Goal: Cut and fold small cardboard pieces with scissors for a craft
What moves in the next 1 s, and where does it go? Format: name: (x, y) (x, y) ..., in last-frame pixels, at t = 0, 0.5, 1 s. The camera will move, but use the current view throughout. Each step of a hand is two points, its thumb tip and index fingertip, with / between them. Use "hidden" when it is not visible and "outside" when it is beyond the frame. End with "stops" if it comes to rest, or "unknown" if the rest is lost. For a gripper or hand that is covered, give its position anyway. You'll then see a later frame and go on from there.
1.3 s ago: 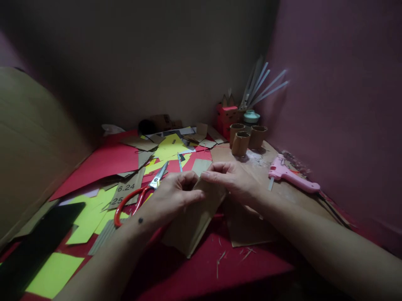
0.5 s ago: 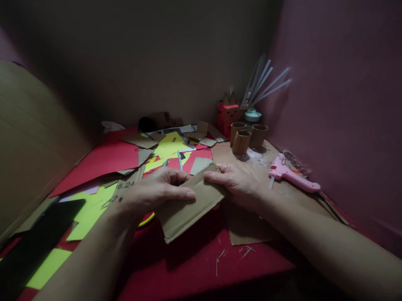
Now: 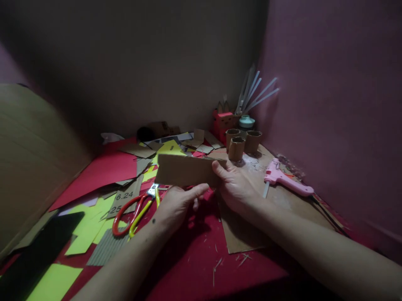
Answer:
folded brown cardboard piece: (190, 171) (180, 166) (185, 164)
left hand: (208, 186)/(202, 197) (194, 179)/(192, 177) (190, 172)/(187, 186)
right hand: (213, 160)/(209, 161) (201, 175)/(194, 166) (206, 167)/(198, 169)

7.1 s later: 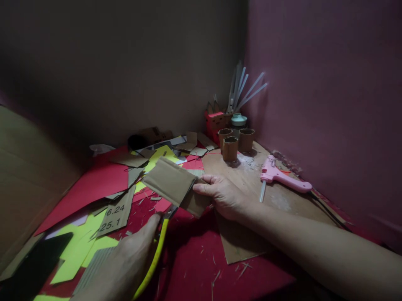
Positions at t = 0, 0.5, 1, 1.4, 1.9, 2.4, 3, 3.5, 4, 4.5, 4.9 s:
scissors with red and yellow handles: (165, 226) (166, 224) (142, 184) (168, 182) (163, 182) (157, 184) (150, 186) (142, 195) stops
folded brown cardboard piece: (186, 190) (196, 201) (190, 196) (192, 196) (189, 207) (193, 200) (194, 202) (195, 200) (186, 197) stops
corrugated cardboard offcut: (167, 179) (177, 192) (170, 205) stops
left hand: (153, 246)/(164, 229) (164, 243)/(171, 216) (164, 199)/(155, 184) (187, 197)/(173, 177) (181, 197)/(169, 178) unknown
right hand: (191, 189)/(190, 187) (189, 192)/(189, 189) (193, 186)/(189, 184) (190, 190)/(185, 185) (183, 207)/(175, 207) (187, 200)/(184, 200) (187, 201)/(187, 206) (185, 221)/(187, 219) (183, 219)/(181, 214) (184, 217)/(184, 212) (183, 223)/(182, 215)

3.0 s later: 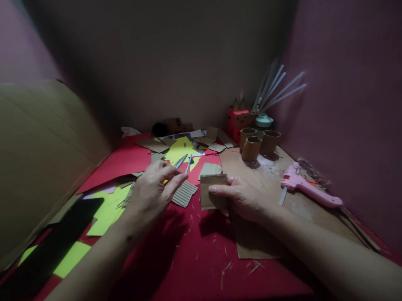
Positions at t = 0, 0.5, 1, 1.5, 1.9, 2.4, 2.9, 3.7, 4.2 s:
scissors with red and yellow handles: (171, 171) (164, 177) stops
folded brown cardboard piece: (214, 191) (214, 190) (207, 186) (207, 183) (206, 183) (204, 185) (205, 193) (207, 184) (215, 187)
left hand: (187, 176)/(185, 182) (208, 184)/(203, 195) (208, 194)/(202, 198) (209, 194)/(206, 196) (210, 194)/(205, 201) (207, 188)/(206, 191) (210, 191)/(211, 189) (210, 195)/(208, 197) (219, 202)/(218, 210)
right hand: (209, 189)/(206, 194) (204, 207)/(205, 206) (204, 205)/(200, 200) (204, 203)/(203, 198) (203, 208)/(200, 202) (205, 193)/(206, 200) (210, 189)/(219, 204) (207, 188)/(203, 188) (212, 183)/(208, 181)

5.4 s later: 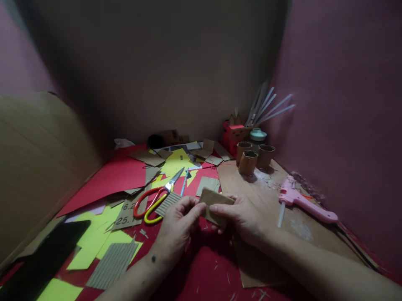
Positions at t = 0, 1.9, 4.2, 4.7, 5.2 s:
scissors with red and yellow handles: (158, 196) (191, 212) (197, 220) (201, 221) (200, 220)
folded brown cardboard piece: (216, 207) (238, 179) (231, 190) (230, 193) (230, 193)
left hand: (206, 203)/(200, 212) (186, 236)/(191, 198) (185, 237)/(194, 226) (197, 234)/(204, 222) (190, 239)/(199, 235)
right hand: (211, 209)/(208, 210) (234, 175)/(235, 168) (225, 185)/(223, 173) (222, 190)/(220, 180) (223, 191)/(220, 181)

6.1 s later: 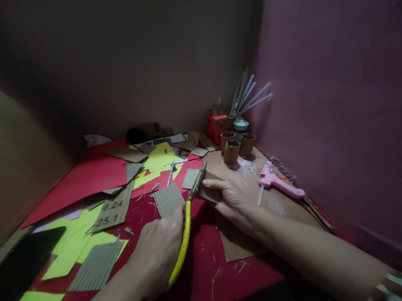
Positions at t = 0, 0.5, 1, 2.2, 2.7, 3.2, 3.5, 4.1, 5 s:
scissors with red and yellow handles: (188, 209) (167, 194) (169, 178) (164, 184) (153, 189) (159, 185) (162, 183) (159, 187) (181, 195)
folded brown cardboard piece: (210, 187) (208, 189) (201, 204) (194, 211) (188, 198) (194, 197) (195, 203) (194, 202) (218, 168)
left hand: (176, 234)/(183, 223) (174, 203)/(176, 206) (192, 195)/(186, 176) (187, 195)/(179, 177) (181, 189)/(172, 189) unknown
right hand: (202, 185)/(200, 174) (202, 186)/(201, 178) (193, 208)/(187, 198) (196, 215)/(189, 209) (193, 194)/(185, 200) (190, 198)/(185, 195) (193, 207)/(188, 205) (192, 206)/(191, 201) (216, 163)/(214, 158)

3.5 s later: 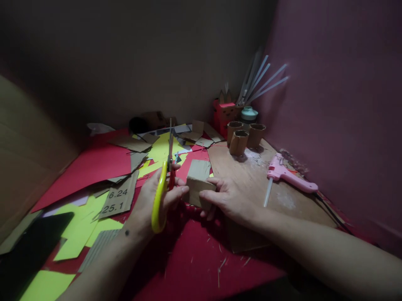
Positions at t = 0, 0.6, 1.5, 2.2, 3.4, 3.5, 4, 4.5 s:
scissors with red and yellow handles: (166, 172) (164, 175) (186, 185) (189, 189) (188, 188) (188, 188) hidden hidden
folded brown cardboard piece: (201, 193) (200, 192) (226, 158) (221, 163) stops
left hand: (190, 185)/(180, 167) (190, 185)/(181, 170) (192, 197)/(194, 184) (194, 201)/(199, 188) unknown
right hand: (199, 197)/(193, 195) (198, 196)/(196, 191) (224, 152)/(222, 147) (218, 158)/(215, 150) stops

